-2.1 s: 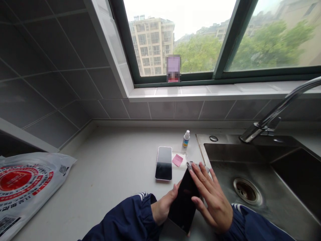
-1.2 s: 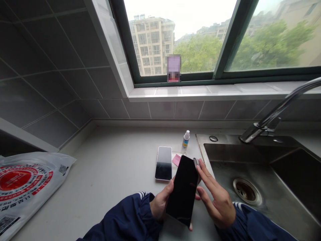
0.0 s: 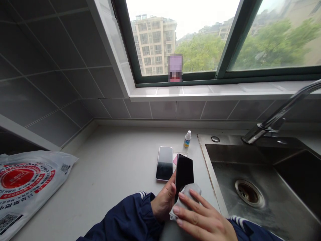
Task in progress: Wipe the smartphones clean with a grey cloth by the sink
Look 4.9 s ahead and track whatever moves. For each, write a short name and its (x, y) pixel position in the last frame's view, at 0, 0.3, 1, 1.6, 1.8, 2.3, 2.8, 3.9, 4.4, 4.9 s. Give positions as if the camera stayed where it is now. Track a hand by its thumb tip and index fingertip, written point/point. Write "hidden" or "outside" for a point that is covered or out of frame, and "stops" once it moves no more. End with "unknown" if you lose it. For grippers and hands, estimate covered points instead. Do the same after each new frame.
pale green smartphone: (184, 187) (184, 188) (187, 193) (192, 205) (191, 202) (187, 195) stops
grey cleaning cloth: (187, 199) (187, 199) (190, 195) (197, 193) (201, 188) (202, 185) (198, 182) (202, 181) (201, 183) (199, 181)
left hand: (176, 182)/(186, 166) (177, 181)/(187, 165) (176, 185)/(190, 174) (185, 203)/(198, 183) (184, 201)/(196, 179) (177, 184)/(188, 174) (174, 180)/(186, 173) (169, 176)/(187, 174) stops
right hand: (194, 237)/(177, 222) outside/(177, 222) (190, 240)/(179, 200) (195, 215)/(187, 187) (198, 200)/(194, 175) (200, 194)/(196, 172) (204, 197)/(191, 180) (206, 192)/(197, 173) (204, 193)/(194, 177) (204, 190)/(195, 181)

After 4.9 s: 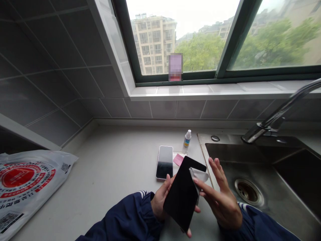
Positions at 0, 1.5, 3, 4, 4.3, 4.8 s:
pale green smartphone: (185, 193) (191, 198) (191, 199) (192, 193) (193, 195) (187, 188)
grey cleaning cloth: (199, 180) (206, 177) (206, 178) (202, 186) (208, 176) (193, 190)
left hand: (169, 176)/(188, 174) (183, 187)/(196, 179) (181, 186)/(196, 180) (180, 182)/(194, 182) (181, 184)/(196, 183) (174, 176)/(190, 176)
right hand: (204, 188)/(195, 180) (202, 178)/(197, 178) (203, 179)/(197, 177) (198, 184)/(192, 191) (205, 176)/(198, 175) (191, 198)/(185, 190)

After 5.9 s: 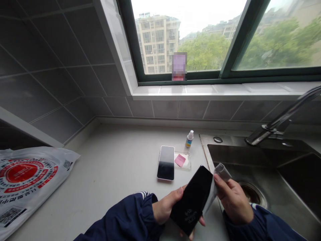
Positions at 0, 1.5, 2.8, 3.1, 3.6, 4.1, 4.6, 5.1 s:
pale green smartphone: (193, 199) (195, 210) (185, 194) (185, 194) (184, 192) (186, 195) (186, 196) (189, 200)
grey cleaning cloth: (218, 181) (201, 179) (191, 185) (193, 187) (190, 189) (189, 193) (191, 198) (194, 201)
left hand: (181, 186)/(202, 196) (187, 205)/(207, 225) (174, 178)/(197, 183) (174, 179)/(196, 185) (174, 177)/(197, 187) (181, 186)/(193, 182) (181, 187)/(191, 182) (185, 191)/(196, 185)
right hand: (214, 176)/(210, 177) (208, 192)/(201, 180) (193, 206)/(186, 185) (196, 203)/(187, 191) (189, 222)/(180, 209) (192, 214)/(182, 196) (199, 205)/(188, 191) (202, 185)/(199, 182)

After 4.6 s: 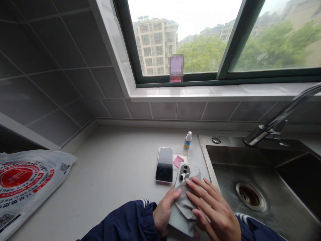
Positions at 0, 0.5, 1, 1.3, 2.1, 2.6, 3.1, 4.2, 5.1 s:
pale green smartphone: (185, 198) (188, 203) (184, 199) (184, 198) (184, 199) (184, 200) (184, 201) (189, 206) (183, 197)
grey cleaning cloth: (189, 200) (192, 204) (202, 191) (224, 175) (208, 187) (203, 184) (190, 190) (191, 187) (184, 215)
left hand: (180, 189)/(189, 184) (183, 193)/(195, 187) (177, 187)/(192, 189) (177, 186)/(190, 187) (182, 191)/(189, 185) (174, 182)/(204, 206) (172, 182)/(203, 200) (177, 186)/(201, 189) (166, 175)/(194, 181)
right hand: (198, 208)/(187, 194) (200, 187)/(198, 184) (214, 177)/(214, 182) (233, 174)/(230, 172) (212, 176)/(207, 177) (205, 192)/(201, 183) (200, 198)/(191, 182) (194, 202)/(189, 178) outside/(171, 231)

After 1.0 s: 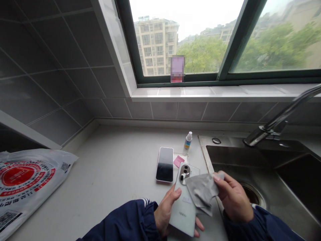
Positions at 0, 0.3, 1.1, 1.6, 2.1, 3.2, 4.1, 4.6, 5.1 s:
pale green smartphone: (185, 199) (184, 198) (184, 198) (184, 200) (184, 201) (189, 205) (183, 196) (183, 197) (189, 204)
grey cleaning cloth: (203, 191) (224, 175) (208, 187) (204, 184) (190, 190) (191, 186) (185, 215) (187, 206) (194, 185)
left hand: (177, 187)/(192, 188) (177, 186)/(190, 187) (182, 191)/(190, 185) (174, 182)/(204, 205) (172, 182)/(203, 200) (178, 186)/(201, 189) (167, 175)/(194, 181) (167, 177)/(190, 179) (173, 185)/(206, 206)
right hand: (215, 177)/(214, 182) (233, 174)/(230, 172) (212, 176)/(207, 177) (205, 192)/(201, 183) (200, 198)/(191, 182) (194, 201)/(190, 178) (182, 240)/(172, 230) (192, 224)/(183, 195) (197, 199)/(195, 175)

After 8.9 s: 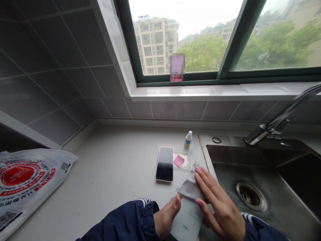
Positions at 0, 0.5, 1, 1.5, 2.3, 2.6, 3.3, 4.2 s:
pale green smartphone: hidden (182, 195) (180, 192) (183, 192) (182, 186) (193, 168) (178, 191) (182, 184)
grey cleaning cloth: (194, 184) (190, 193) (182, 212) (185, 209) (196, 194) (208, 196) (210, 214) (203, 230)
right hand: (200, 200)/(197, 177) (197, 206)/(190, 186) (183, 238)/(173, 221) (181, 235)/(175, 205) (207, 210)/(196, 198) (212, 185)/(209, 177) (199, 188)/(192, 195) (192, 205)/(188, 215)

